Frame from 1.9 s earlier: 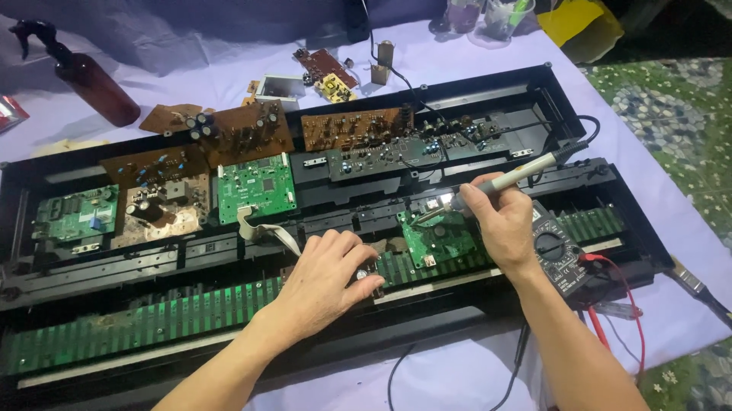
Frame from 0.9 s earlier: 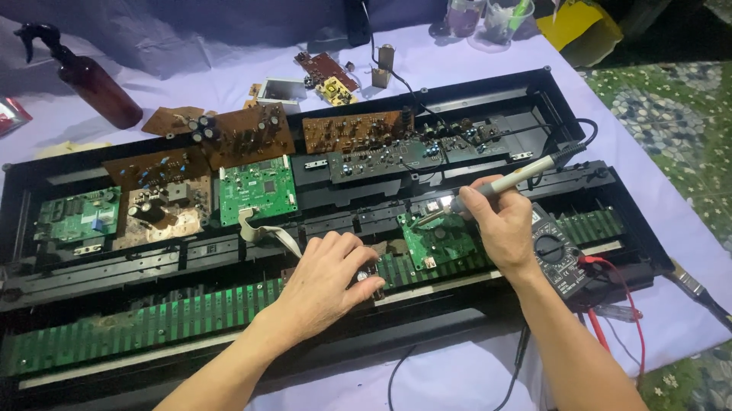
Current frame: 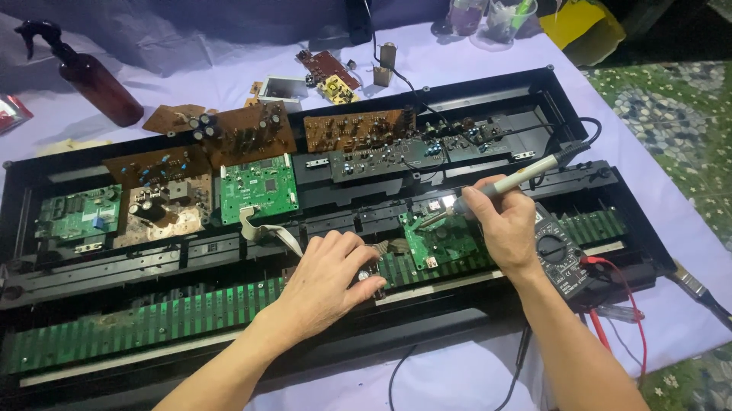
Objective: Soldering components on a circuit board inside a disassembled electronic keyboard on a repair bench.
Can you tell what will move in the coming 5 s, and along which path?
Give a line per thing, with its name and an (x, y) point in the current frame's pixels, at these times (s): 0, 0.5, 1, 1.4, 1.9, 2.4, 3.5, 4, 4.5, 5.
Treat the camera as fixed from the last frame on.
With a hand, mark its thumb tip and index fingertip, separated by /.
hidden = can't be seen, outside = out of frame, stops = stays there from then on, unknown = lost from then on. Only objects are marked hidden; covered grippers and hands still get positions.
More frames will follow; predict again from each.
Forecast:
grey soldering iron: (501, 186) (503, 186) (506, 185) (509, 184) (507, 184) (511, 184) stops
right hand: (468, 191)/(469, 195) (470, 191)/(470, 197) (472, 190)/(473, 199) (474, 188)/(474, 194) (475, 187)/(472, 187) (478, 189)/(481, 201) stops

